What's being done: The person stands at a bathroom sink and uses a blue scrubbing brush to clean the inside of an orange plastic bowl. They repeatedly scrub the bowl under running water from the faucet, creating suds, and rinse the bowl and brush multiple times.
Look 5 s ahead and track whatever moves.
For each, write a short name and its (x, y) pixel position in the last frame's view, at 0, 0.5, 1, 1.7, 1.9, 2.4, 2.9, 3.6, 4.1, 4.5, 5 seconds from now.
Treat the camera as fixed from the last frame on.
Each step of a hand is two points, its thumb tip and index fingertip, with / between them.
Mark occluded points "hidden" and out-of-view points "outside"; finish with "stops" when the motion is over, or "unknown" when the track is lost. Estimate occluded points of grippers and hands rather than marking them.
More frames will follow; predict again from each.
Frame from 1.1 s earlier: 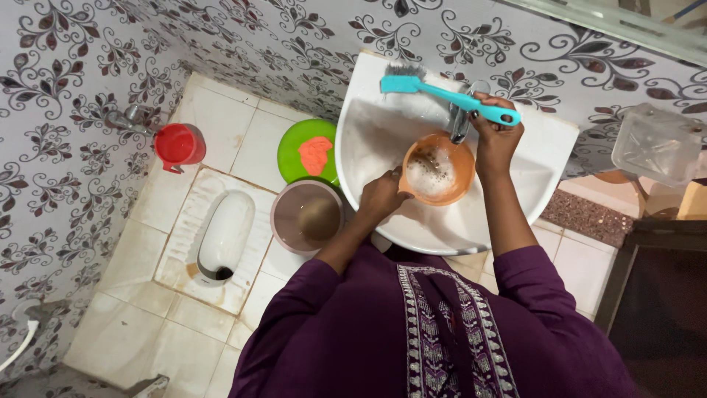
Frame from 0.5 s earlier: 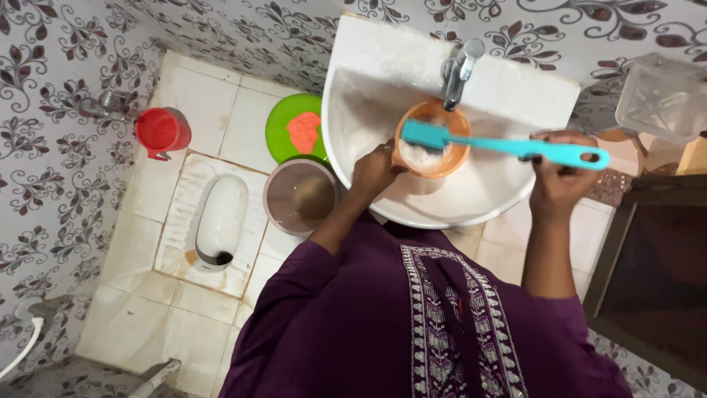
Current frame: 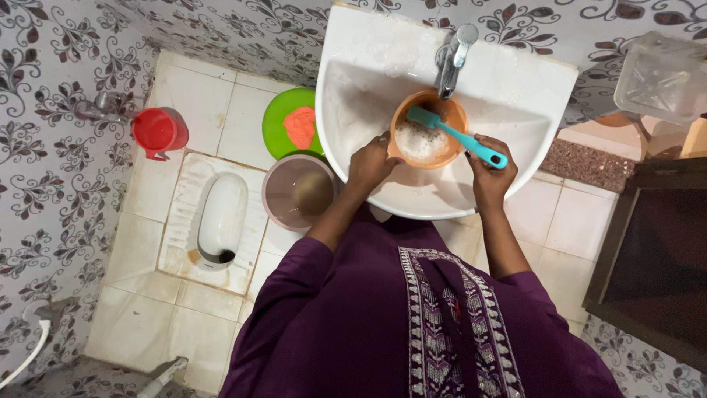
turquoise long-handled scrubbing brush: (456, 135) (456, 135) (475, 138) (536, 64) (559, 58) (534, 72) (481, 143) (470, 145) (476, 150) (499, 142) (534, 64)
right hand: (470, 150)/(481, 142) (481, 138)/(489, 129) (510, 122)/(511, 121) (567, 100)/(603, 87) (591, 100)/(620, 94) (568, 103)/(590, 93) (501, 162)/(508, 150) (496, 144)/(503, 136) (509, 141)/(514, 141) (545, 139)/(551, 134) (569, 95)/(588, 87)

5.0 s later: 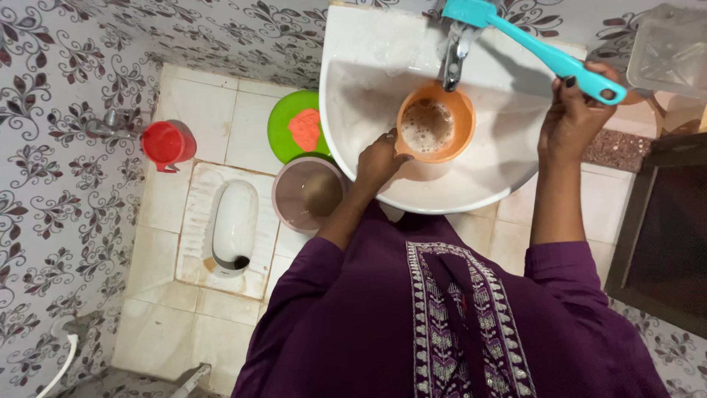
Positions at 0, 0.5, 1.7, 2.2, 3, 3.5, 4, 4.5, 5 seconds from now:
turquoise long-handled scrubbing brush: (534, 46) (541, 61) (436, 143) (451, 134) (447, 141) stops
left hand: (410, 158)/(393, 128) (412, 160)/(395, 129) (413, 160)/(394, 112) stops
right hand: (572, 77)/(593, 66) (588, 87)/(609, 79) (441, 160)/(441, 147) (450, 143)/(455, 132) (452, 144)/(460, 141) stops

